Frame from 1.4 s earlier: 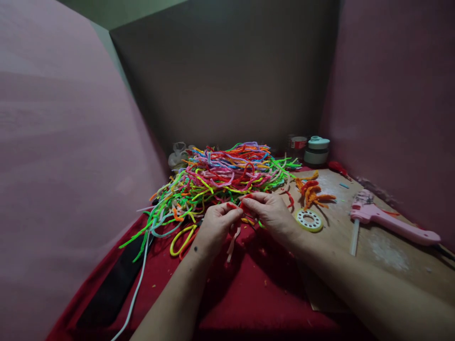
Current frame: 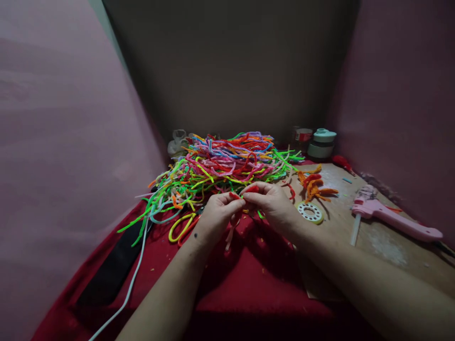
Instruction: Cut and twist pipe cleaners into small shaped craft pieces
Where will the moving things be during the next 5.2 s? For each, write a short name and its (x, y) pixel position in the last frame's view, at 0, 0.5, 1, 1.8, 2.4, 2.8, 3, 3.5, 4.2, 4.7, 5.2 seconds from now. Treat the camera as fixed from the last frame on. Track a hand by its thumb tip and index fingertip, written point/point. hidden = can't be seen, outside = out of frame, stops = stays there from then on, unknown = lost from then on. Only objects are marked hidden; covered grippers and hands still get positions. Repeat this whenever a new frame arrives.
small red pipe cleaner piece: (243, 192) (246, 192) (251, 190) (251, 193) (240, 206) (241, 203) (250, 198) (250, 192) (250, 193) (247, 184) (248, 181)
left hand: (246, 200)/(243, 211) (246, 199)/(243, 208) (244, 197)/(242, 195) (244, 198)/(245, 200) (239, 203)/(239, 209) (241, 206)/(239, 210) (239, 203)/(239, 208) (239, 200)/(239, 204) (246, 208)/(248, 219) (240, 201)/(245, 205) (235, 197)/(237, 195)
right hand: (243, 195)/(244, 195) (249, 181)/(242, 189) (244, 194)/(248, 194) (245, 199)/(245, 200) (244, 200)/(238, 203) (246, 201)/(241, 204) (248, 200)/(244, 204) (241, 198)/(245, 201) (246, 203)/(247, 207) (243, 194)/(242, 195) (244, 190)/(247, 196)

